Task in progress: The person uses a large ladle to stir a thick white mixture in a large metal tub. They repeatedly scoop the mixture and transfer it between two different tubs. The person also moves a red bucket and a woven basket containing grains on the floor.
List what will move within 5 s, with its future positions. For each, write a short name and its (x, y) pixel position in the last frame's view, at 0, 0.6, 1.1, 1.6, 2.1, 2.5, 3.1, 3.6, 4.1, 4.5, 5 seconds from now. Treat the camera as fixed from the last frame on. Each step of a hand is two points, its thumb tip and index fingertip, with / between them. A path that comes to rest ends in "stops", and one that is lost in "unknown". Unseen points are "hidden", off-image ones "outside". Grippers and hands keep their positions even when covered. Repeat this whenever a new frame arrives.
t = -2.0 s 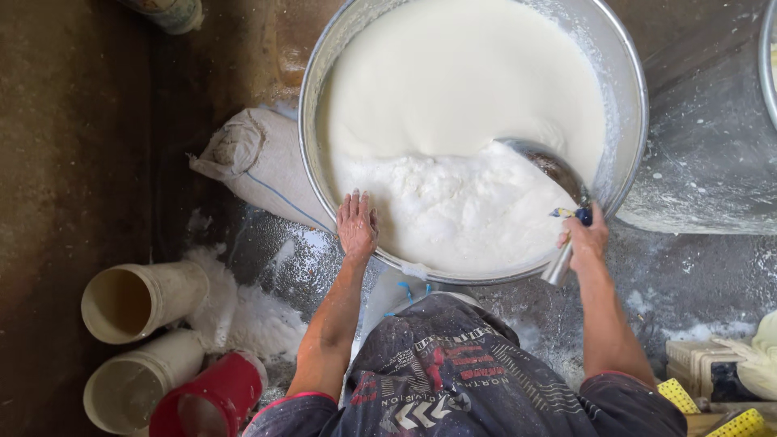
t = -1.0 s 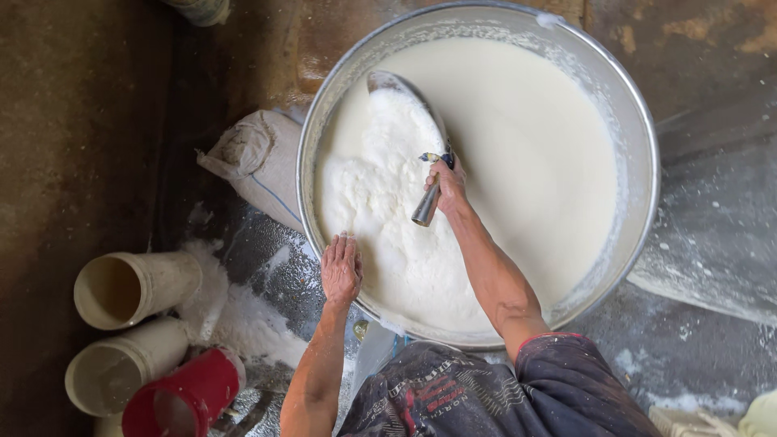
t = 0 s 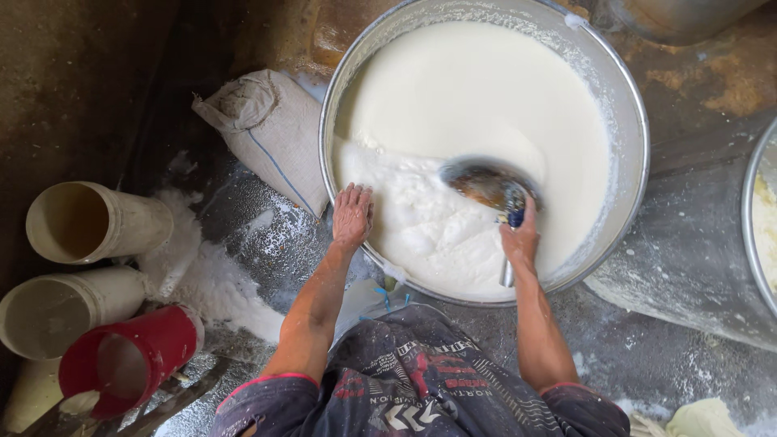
large metal ladle: (493, 192) (521, 214) (485, 134) (422, 78) (456, 141) (523, 195) (521, 209) (486, 110) (431, 103) (484, 145) (561, 193)
right hand: (505, 226)/(530, 195) (503, 261)/(508, 264) (475, 181)/(476, 186) (433, 113)/(445, 94) (468, 172)/(489, 137) (519, 231)/(556, 209) (501, 250)/(505, 253) (481, 153)/(482, 154) (451, 128)/(462, 97) (504, 170)/(514, 133) (563, 224)/(597, 202)

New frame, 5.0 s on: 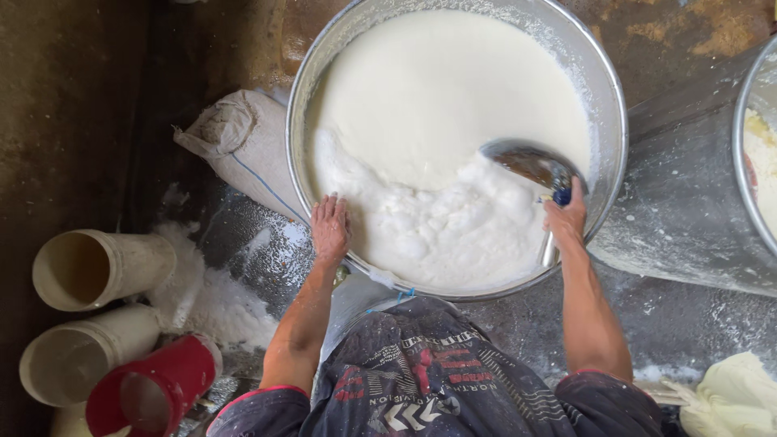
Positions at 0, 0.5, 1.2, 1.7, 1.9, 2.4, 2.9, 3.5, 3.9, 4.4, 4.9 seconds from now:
large metal ladle: (540, 174) (490, 197) (371, 185) (421, 267) (435, 280) (527, 325) (597, 153) (420, 54) (384, 116) (484, 153) (504, 214)
left hand: (345, 211)/(343, 199) (347, 222)/(343, 205) (313, 225)/(309, 202) (315, 229)/(311, 206) (317, 232)/(313, 207) (342, 231)/(340, 202) (363, 225)/(357, 202) (360, 217)/(351, 195) (358, 218)/(348, 196) (361, 222)/(353, 200) (356, 229)/(350, 207)
right hand: (546, 204)/(578, 176) (478, 237)/(517, 228) (385, 224)/(414, 194) (435, 309)/(462, 273) (457, 321)/(479, 281) (565, 384)/(587, 323) (603, 237)/(655, 203) (434, 88)/(442, 84) (409, 136)/(422, 98) (497, 186)/(522, 149) (488, 246)/(529, 242)

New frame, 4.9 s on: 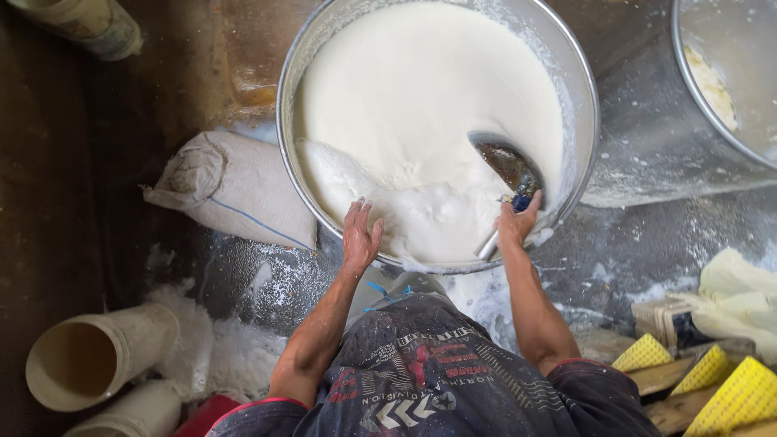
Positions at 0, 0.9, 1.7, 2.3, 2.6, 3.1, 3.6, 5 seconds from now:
large metal ladle: (510, 174) (375, 149) (445, 239) (495, 247) (640, 368) outside outside (633, 436)
left hand: (380, 224)/(368, 204) (335, 256)/(322, 235) (366, 255)/(357, 230) (375, 263)/(366, 247) (374, 252)/(360, 241) outside/(571, 434) outside (377, 221)/(368, 208)
right hand: (503, 207)/(540, 192) (381, 184)/(404, 161) (469, 269)/(483, 233) (528, 258)/(534, 225) outside/(731, 387) outside outside outside

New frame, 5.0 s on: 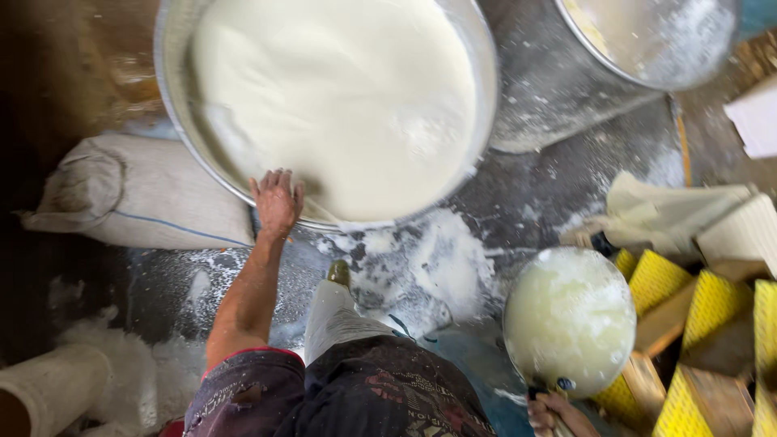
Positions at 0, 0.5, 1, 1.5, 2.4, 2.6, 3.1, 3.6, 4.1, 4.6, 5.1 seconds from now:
large metal ladle: (567, 330) (411, 142) (379, 100) (589, 209) outside outside outside (602, 416) (457, 196) (363, 114) (444, 85)
left hand: (299, 184)/(288, 172) (290, 177)/(281, 174) (288, 179)/(282, 175) (331, 181)/(322, 167) outside outside (574, 436)/(589, 420) (376, 219)/(369, 199) (297, 176)/(281, 171) (291, 180)/(283, 169) (290, 187)/(284, 173)
right hand: (537, 394)/(530, 394) (408, 197)/(420, 208) (378, 147)/(380, 149) (556, 248)/(561, 246) outside outside outside outside (449, 253)/(450, 262) (360, 166)/(364, 168) (455, 131)/(459, 131)

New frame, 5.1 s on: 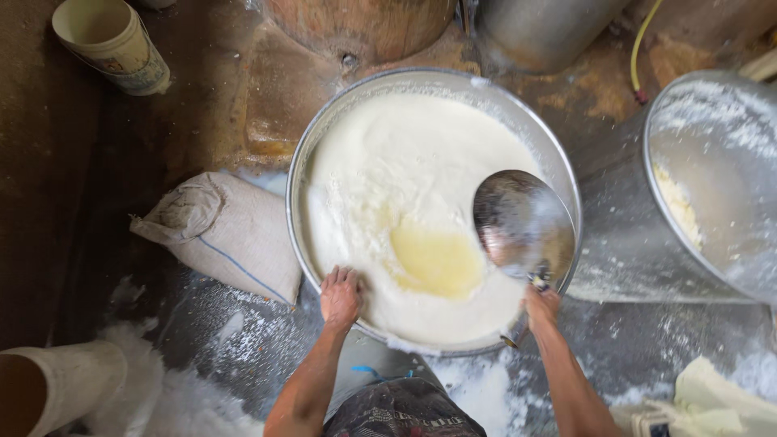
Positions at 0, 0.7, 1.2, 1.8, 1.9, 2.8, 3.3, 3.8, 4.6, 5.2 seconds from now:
large metal ladle: (524, 235) (448, 158) (368, 161) (448, 206) (472, 210) (484, 204) (407, 147) (382, 203) (520, 245) (463, 206)
right hand: (525, 281)/(529, 282) (458, 187)/(464, 190) (390, 185)/(399, 160) (474, 232)/(484, 194) (492, 236)/(506, 200) (494, 250)/(497, 254) (422, 181)/(426, 185) (405, 219)/(408, 178) (537, 293)/(554, 269) (479, 250)/(480, 254)

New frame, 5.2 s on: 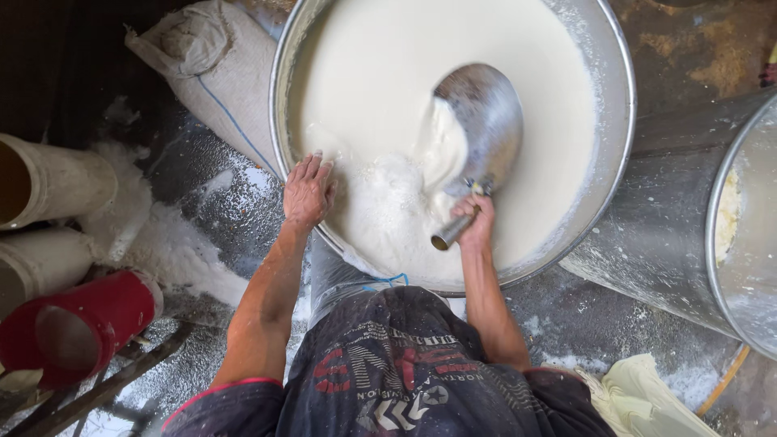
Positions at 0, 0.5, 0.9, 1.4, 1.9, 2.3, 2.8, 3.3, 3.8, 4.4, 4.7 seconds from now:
large metal ladle: (481, 138) (396, 45) (397, 110) (492, 170) (515, 211) (479, 134) (421, 73) (391, 120) (486, 171) (514, 180) (492, 127)
right hand: (477, 195)/(477, 198) (411, 98)/(418, 88) (422, 142)/(437, 97) (504, 215)/(532, 176) (513, 262)/(515, 259) (477, 195)/(476, 200) (420, 107)/(426, 97) (424, 158)/(435, 110) (499, 226)/(530, 190) (507, 245)/(507, 251) (484, 182)/(483, 189)

